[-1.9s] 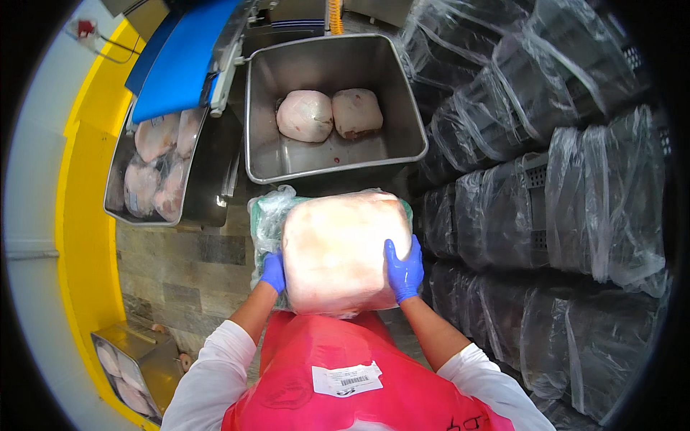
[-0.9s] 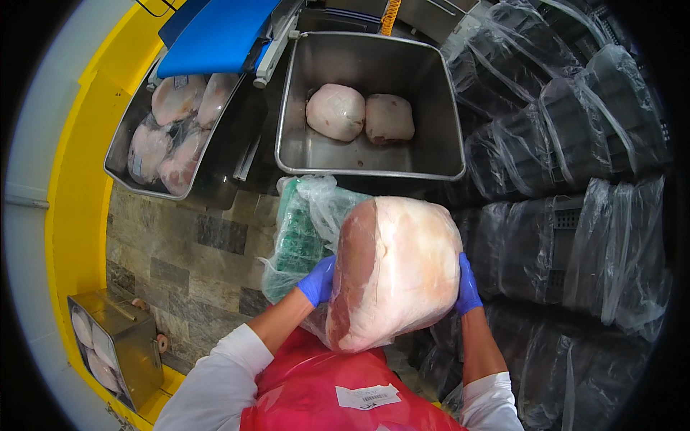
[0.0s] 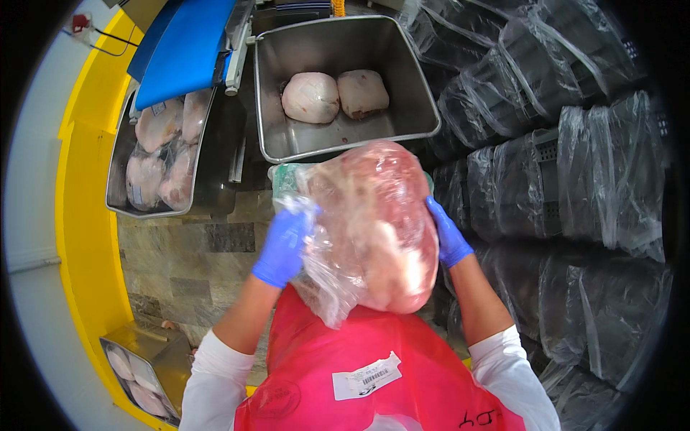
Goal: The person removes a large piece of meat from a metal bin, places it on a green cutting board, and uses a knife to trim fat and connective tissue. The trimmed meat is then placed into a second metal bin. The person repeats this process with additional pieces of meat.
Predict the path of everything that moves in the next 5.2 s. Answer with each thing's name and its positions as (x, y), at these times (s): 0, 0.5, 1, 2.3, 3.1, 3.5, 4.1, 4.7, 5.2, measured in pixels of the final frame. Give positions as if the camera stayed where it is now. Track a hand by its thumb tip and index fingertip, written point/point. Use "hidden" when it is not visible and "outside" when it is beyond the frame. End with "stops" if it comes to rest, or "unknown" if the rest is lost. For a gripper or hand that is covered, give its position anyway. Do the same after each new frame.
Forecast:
clear plastic wrap: (318, 253) (245, 253) (253, 232) (282, 257) (312, 240) (282, 252) (301, 246) (301, 219) (299, 202)
left hand: (281, 229)/(287, 213) (151, 261)/(155, 255) (156, 215)/(158, 211) (269, 287)/(265, 260) (297, 248)/(296, 240) (257, 246)/(256, 240) (288, 262)/(279, 237) (297, 217)/(285, 204) (298, 198)/(297, 195)
right hand: (425, 197)/(400, 199) (447, 219)/(432, 216) (407, 253)/(405, 244) (335, 206)/(333, 192) (339, 271)/(331, 235) (312, 288)/(290, 249) (312, 234)/(304, 231) (366, 256)/(367, 229) (369, 163)/(374, 151)

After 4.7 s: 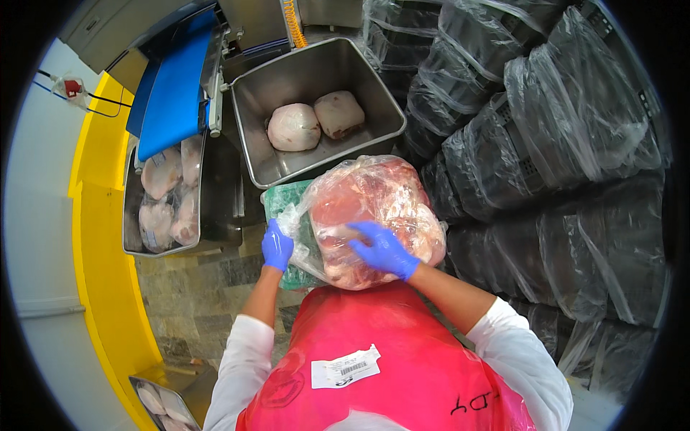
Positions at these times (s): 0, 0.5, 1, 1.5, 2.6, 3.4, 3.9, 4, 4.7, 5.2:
large cut of raw meat: (375, 223) (366, 223) (372, 227) (370, 231) (303, 231) (355, 226) (345, 226) stops
clear plastic wrap: (296, 232) (294, 219) (302, 232) (305, 239) (258, 223) (205, 275) (219, 289) (220, 297) (292, 251) (290, 261)
left hand: (292, 231)/(281, 222) (293, 215)/(292, 213) (309, 235)/(312, 232) (309, 235)/(322, 232) (261, 228)/(262, 212) (120, 298)/(108, 289) (161, 330)/(156, 324) (171, 334)/(164, 326) (301, 238)/(301, 237) (294, 243)/(301, 244)
right hand: (352, 248)/(349, 225) (344, 168)/(347, 158) (417, 222)/(430, 208) (423, 197)/(408, 206) (337, 205)/(320, 209) (405, 222)/(408, 212) (276, 203)/(286, 181) (263, 218)/(273, 200) (369, 221)/(385, 192) (376, 207)/(407, 191)

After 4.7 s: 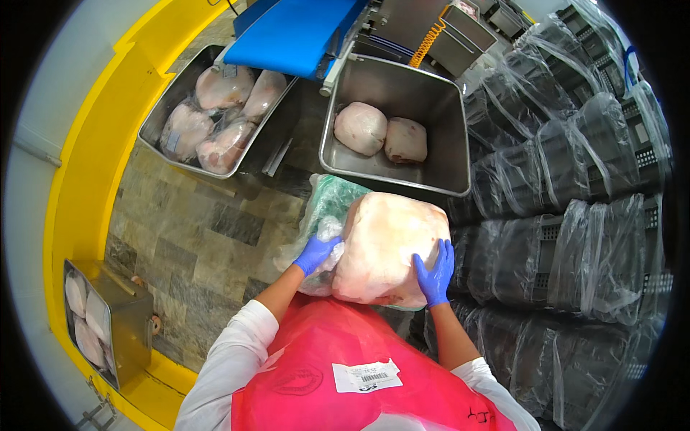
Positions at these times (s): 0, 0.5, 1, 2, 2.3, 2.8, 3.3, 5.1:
large cut of raw meat: (390, 250) (387, 250) (380, 253) (301, 256) (355, 259) (392, 257) (401, 257) (401, 257)
clear plastic wrap: (321, 242) (312, 250) (303, 261) (232, 247) (316, 232) (273, 240) (280, 239) (322, 244)
left hand: (339, 236)/(335, 234) (326, 236)/(328, 240) (322, 238)/(334, 238) (253, 237)/(266, 237) (322, 251)/(327, 245) (205, 202)/(213, 199) (168, 196)/(173, 178) (307, 221)/(297, 216)
right hand: (412, 257)/(437, 241) (421, 247)/(446, 247) (432, 247)/(430, 249) (362, 236)/(340, 235) (394, 233)/(373, 226) (437, 270)/(438, 259) (417, 267)/(416, 257) (415, 278)/(415, 270)

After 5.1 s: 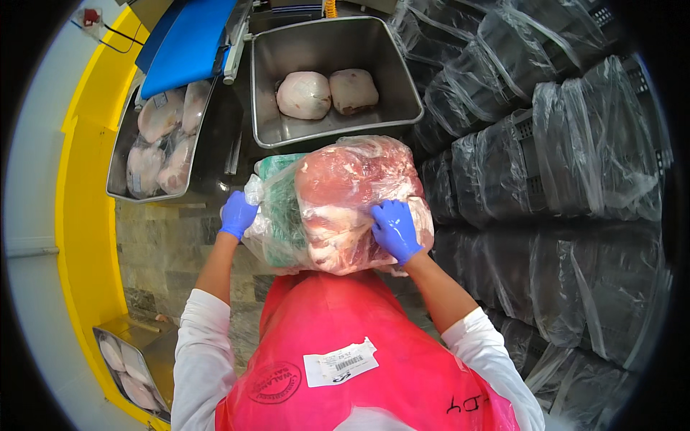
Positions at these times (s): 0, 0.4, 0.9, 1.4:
clear plastic wrap: (275, 221) (280, 237) (280, 229) (276, 238)
left hand: (260, 205)/(251, 203) (301, 222)/(297, 215) (303, 215)/(307, 212) (297, 219)/(307, 218)
right hand: (379, 223)/(374, 215) (400, 235)/(400, 231) (401, 199)/(424, 186) (408, 182)/(404, 182)

